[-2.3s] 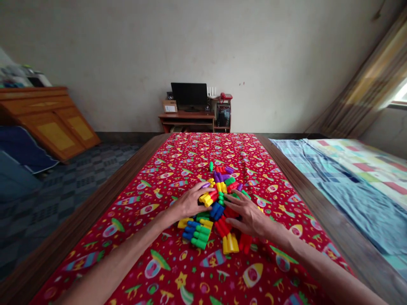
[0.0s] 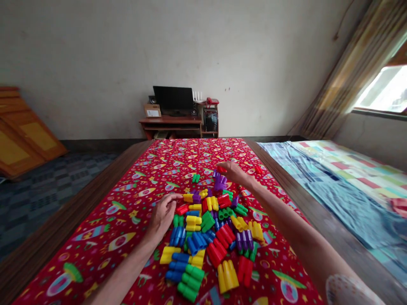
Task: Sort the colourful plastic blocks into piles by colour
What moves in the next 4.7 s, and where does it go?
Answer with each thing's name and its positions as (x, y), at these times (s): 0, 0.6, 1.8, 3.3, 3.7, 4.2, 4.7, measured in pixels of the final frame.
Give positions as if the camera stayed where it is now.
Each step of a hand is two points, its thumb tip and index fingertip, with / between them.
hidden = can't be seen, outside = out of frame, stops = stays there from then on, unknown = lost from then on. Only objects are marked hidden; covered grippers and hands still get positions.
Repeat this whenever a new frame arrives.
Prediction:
red plastic block: (182, 209) hidden (179, 209) (181, 204) (180, 199) (182, 195) (234, 164)
red plastic block: hidden hidden (204, 208) (206, 199) (255, 169) hidden hidden
left hand: (176, 201)/(181, 199) (186, 205)/(188, 191) (187, 212)/(190, 195) (182, 202)/(186, 197) (181, 202)/(182, 194) (181, 198)/(177, 196) (201, 216)/(206, 200)
right hand: (223, 172)/(218, 170) (210, 185)/(204, 178) (227, 188)/(223, 186) (208, 202)/(200, 194) (258, 172)/(258, 165) (247, 166)/(244, 168) (230, 172)/(226, 171)

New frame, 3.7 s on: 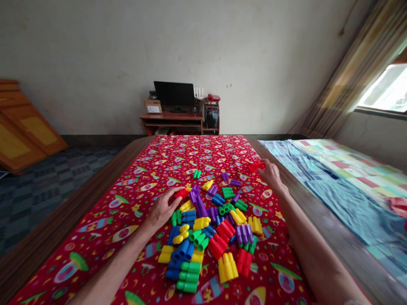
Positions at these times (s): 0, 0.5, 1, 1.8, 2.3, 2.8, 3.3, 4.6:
red plastic block: (181, 194) (183, 190) (235, 161) hidden hidden hidden hidden hidden
red plastic block: (226, 230) (226, 230) (226, 230) (216, 222) (252, 165) hidden hidden hidden
red plastic block: (218, 247) (218, 247) (218, 247) (197, 223) (199, 212) (198, 200) (244, 158) (238, 171)
left hand: (182, 196)/(184, 189) (182, 192)/(179, 191) (202, 209)/(207, 194) (198, 212)/(200, 214) (202, 217)/(207, 200) (202, 205)/(199, 195) (202, 209)/(206, 200) (206, 215)/(207, 210)
right hand: (259, 169)/(259, 162) (248, 162)/(245, 164) (231, 168)/(227, 167) (216, 222)/(208, 216) (251, 168)/(247, 165) (234, 172)/(229, 170) (245, 163)/(241, 161) (214, 227)/(215, 226)

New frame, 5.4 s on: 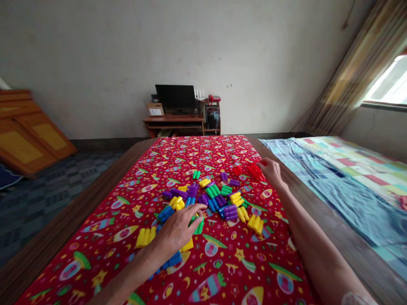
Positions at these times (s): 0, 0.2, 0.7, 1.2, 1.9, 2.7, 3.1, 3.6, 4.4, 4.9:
purple plastic block: hidden hidden hidden hidden hidden hidden (214, 188) (227, 171) stops
purple plastic block: hidden hidden hidden hidden hidden hidden (175, 194) (177, 188) (178, 183) (181, 187)
left hand: (201, 216)/(207, 211) (201, 215)/(206, 215) (202, 218)/(208, 218) (188, 204)/(194, 204) (160, 189)/(167, 183) (206, 181)/(209, 183) (180, 190)/(184, 184) (181, 197)/(181, 179) (182, 184)/(178, 180) (188, 187)/(182, 186)
right hand: (256, 161)/(258, 165) (263, 162)/(261, 164) (236, 171)/(231, 170) (249, 159)/(249, 163) (212, 179)/(205, 181) (215, 216)/(210, 199) (218, 189)/(213, 181) (227, 175)/(225, 172) (200, 192)/(198, 192) (201, 188)/(199, 188)

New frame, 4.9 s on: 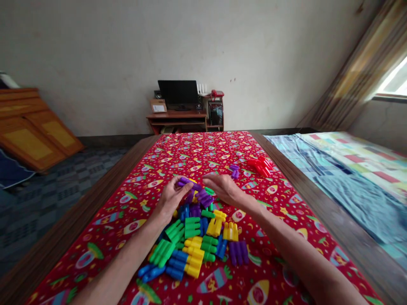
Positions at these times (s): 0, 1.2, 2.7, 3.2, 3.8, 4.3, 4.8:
purple plastic block: (186, 183) (196, 188) hidden hidden hidden hidden hidden
purple plastic block: hidden hidden (185, 184) (191, 181) (240, 161) hidden hidden
purple plastic block: hidden hidden hidden hidden hidden (194, 200) (185, 191)
left hand: (193, 183)/(187, 182) (198, 190)/(198, 189) (184, 180)/(182, 180) (188, 182)/(185, 178) (204, 202)/(210, 194) (198, 201)/(202, 193) (188, 193)/(192, 181)
right hand: (207, 183)/(205, 184) (200, 193)/(194, 189) (217, 179)/(218, 181) (234, 166)/(237, 173) (240, 162)/(238, 165) (235, 168)/(236, 175) (213, 187)/(212, 184)

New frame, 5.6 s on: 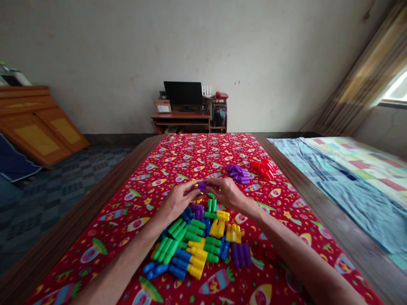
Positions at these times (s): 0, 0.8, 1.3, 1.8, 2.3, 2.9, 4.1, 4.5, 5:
purple plastic block: (198, 214) (198, 214) (199, 213) (202, 195) (197, 184) (228, 163) hidden hidden hidden
purple plastic block: (242, 255) (242, 255) (242, 255) (242, 255) (242, 255) (242, 255) (241, 253) (246, 195) (246, 174)
purple plastic block: hidden hidden hidden hidden hidden hidden hidden (216, 225) (212, 209)
left hand: (201, 190)/(203, 181) (198, 198)/(201, 195) (199, 214)/(201, 204) (198, 196)/(202, 191) (188, 184)/(186, 181) (192, 184)/(194, 178) (220, 250)/(229, 223) (211, 235)/(216, 222) (212, 212)/(218, 201)
right hand: (208, 188)/(201, 184) (228, 171)/(225, 172) (229, 172)/(228, 171) (212, 185)/(211, 188) (202, 207)/(201, 203) (229, 168)/(227, 167) (244, 262)/(232, 237) (244, 205)/(237, 193) (241, 175)/(238, 170)

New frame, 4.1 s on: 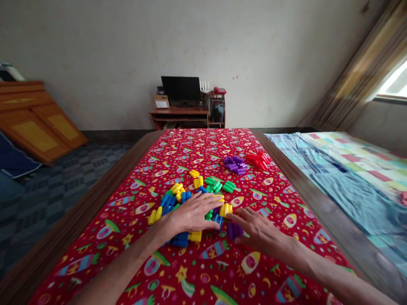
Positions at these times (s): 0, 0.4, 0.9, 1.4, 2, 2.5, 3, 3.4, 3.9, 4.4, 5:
purple plastic block: (235, 230) (239, 181) (240, 163) hidden hidden hidden hidden hidden hidden hidden hidden
purple plastic block: hidden (214, 208) (210, 193) (220, 174) hidden hidden hidden hidden hidden hidden hidden
green plastic block: hidden hidden hidden hidden hidden hidden hidden (219, 188) (258, 176) hidden hidden
green plastic block: hidden hidden hidden hidden hidden hidden hidden (224, 202) (224, 202) (224, 202) (256, 170)
left hand: (217, 227)/(225, 206) (209, 217)/(213, 206) (210, 196)/(215, 187) (204, 191)/(206, 176) (175, 189)/(179, 181) (183, 244)/(174, 206) (183, 177)/(184, 171) (188, 179)/(186, 173) (189, 188)/(193, 185) (193, 198)/(200, 189) (194, 198)/(200, 186)
right hand: (237, 237)/(227, 217) (238, 190)/(233, 180) (236, 165)/(234, 160) (223, 175)/(220, 173) (224, 171)/(219, 171) (209, 198)/(206, 184) (203, 192)/(199, 177) (217, 190)/(217, 186) (254, 172)/(258, 181) (246, 178)/(244, 177) (251, 176)/(247, 171)

